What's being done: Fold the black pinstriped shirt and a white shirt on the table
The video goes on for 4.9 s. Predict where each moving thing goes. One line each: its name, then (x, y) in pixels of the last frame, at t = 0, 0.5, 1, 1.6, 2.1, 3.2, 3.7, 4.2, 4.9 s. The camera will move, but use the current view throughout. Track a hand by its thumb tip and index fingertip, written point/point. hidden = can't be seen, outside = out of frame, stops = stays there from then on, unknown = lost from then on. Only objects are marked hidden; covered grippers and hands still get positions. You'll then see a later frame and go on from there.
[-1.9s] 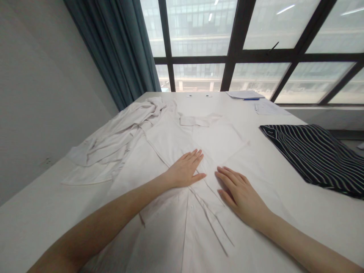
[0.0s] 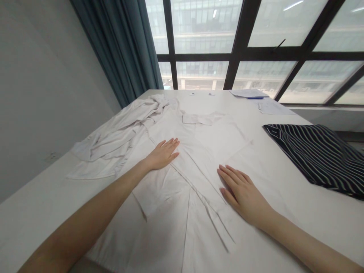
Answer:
white button-up shirt: (195, 179) (195, 179) (195, 179) (195, 179) (195, 179) (195, 179) (203, 175) (202, 168) (204, 197)
left hand: (178, 153)/(179, 143) (168, 144)/(166, 136) (185, 158)/(187, 147) (180, 153)/(183, 144) (180, 153)/(183, 144) (189, 154)/(190, 144) (169, 123)/(168, 117) (170, 114)/(169, 114) (135, 168)/(145, 169)
right hand: (222, 188)/(217, 171) (222, 188)/(218, 171) (225, 188)/(216, 174) (218, 217)/(203, 195) (218, 218)/(203, 195) (241, 189)/(228, 179) (242, 132)/(248, 121) (247, 117)/(248, 116) (283, 183)/(281, 187)

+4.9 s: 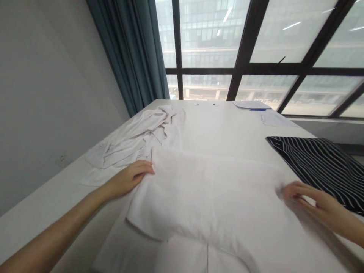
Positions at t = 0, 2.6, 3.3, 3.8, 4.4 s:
white button-up shirt: (212, 205) (215, 186) stops
left hand: (144, 174)/(153, 175) (147, 182)/(150, 177) (183, 227)/(189, 204) (172, 206)/(188, 203) (174, 206)/(189, 202)
right hand: (287, 196)/(286, 200) (292, 193)/(291, 192) (246, 239)/(231, 220) (257, 232)/(234, 218) (258, 226)/(237, 213)

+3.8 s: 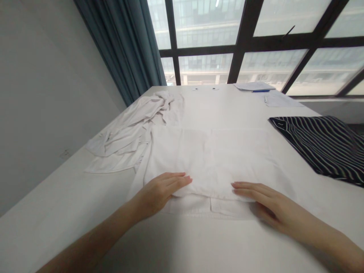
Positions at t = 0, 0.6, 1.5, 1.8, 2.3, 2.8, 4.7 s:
left hand: (175, 186)/(191, 182) (177, 186)/(192, 182) (186, 196)/(195, 185) (185, 204)/(194, 191) (190, 203)/(196, 201) (184, 208)/(202, 205) (152, 170)/(149, 156)
right hand: (257, 205)/(235, 194) (258, 199)/(238, 189) (254, 198)/(243, 198) (257, 200)/(247, 203) (249, 205)/(236, 199) (249, 211)/(239, 213) (278, 173)/(275, 165)

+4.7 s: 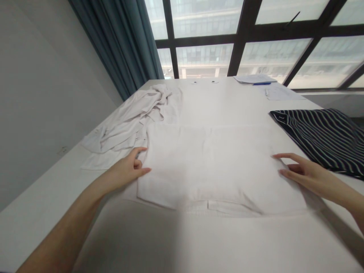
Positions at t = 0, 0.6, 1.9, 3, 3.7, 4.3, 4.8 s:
white button-up shirt: (214, 167) (218, 177) stops
left hand: (150, 166)/(146, 152) (184, 205)/(194, 179) (213, 202)/(216, 170) (203, 160)/(211, 158) (202, 145)/(199, 131) (167, 134)/(165, 125) (156, 128)/(157, 123)
right hand: (278, 168)/(275, 159) (243, 198)/(228, 179) (234, 184)/(223, 166) (235, 155)/(227, 157) (224, 142)/(219, 132) (263, 138)/(263, 129) (274, 135)/(276, 126)

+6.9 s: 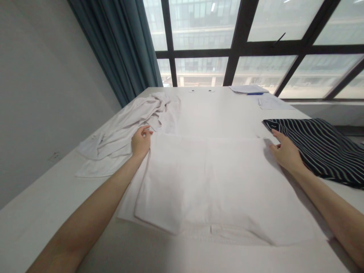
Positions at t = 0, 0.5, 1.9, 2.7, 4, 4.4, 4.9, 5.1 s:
left hand: (148, 133)/(150, 126) (195, 161)/(199, 150) (197, 168)/(197, 151) (220, 219)/(219, 189) (214, 203)/(223, 190) (218, 215)/(229, 199) (206, 194)/(214, 178) (207, 196)/(210, 173)
right hand: (270, 143)/(273, 130) (230, 162)/(224, 150) (222, 174)/(214, 159) (221, 167)/(212, 156) (208, 161)/(203, 148) (202, 156)/(199, 143) (206, 143)/(201, 139) (206, 144)/(203, 139)

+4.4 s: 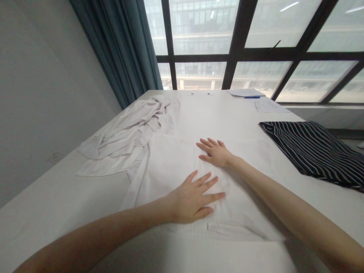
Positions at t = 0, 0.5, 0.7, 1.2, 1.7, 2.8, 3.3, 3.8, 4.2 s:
white button-up shirt: (212, 184) (212, 184) (212, 184) (212, 184) (212, 184) (236, 175) (245, 178) (251, 174) (217, 182)
left hand: (214, 212)/(226, 197) (203, 192)/(211, 177) (204, 194)/(208, 172) (200, 195)/(205, 172) (185, 192)/(189, 171) (170, 173)/(175, 163) (175, 178)/(179, 164) (177, 182)/(187, 171) (177, 182)/(187, 171)
right hand: (200, 156)/(197, 144) (203, 143)/(200, 140) (204, 144)/(201, 140) (212, 151)/(211, 141) (251, 156)/(255, 144) (288, 145)/(284, 144) (297, 161)/(293, 165) (299, 136)/(293, 142) (202, 153)/(197, 150)

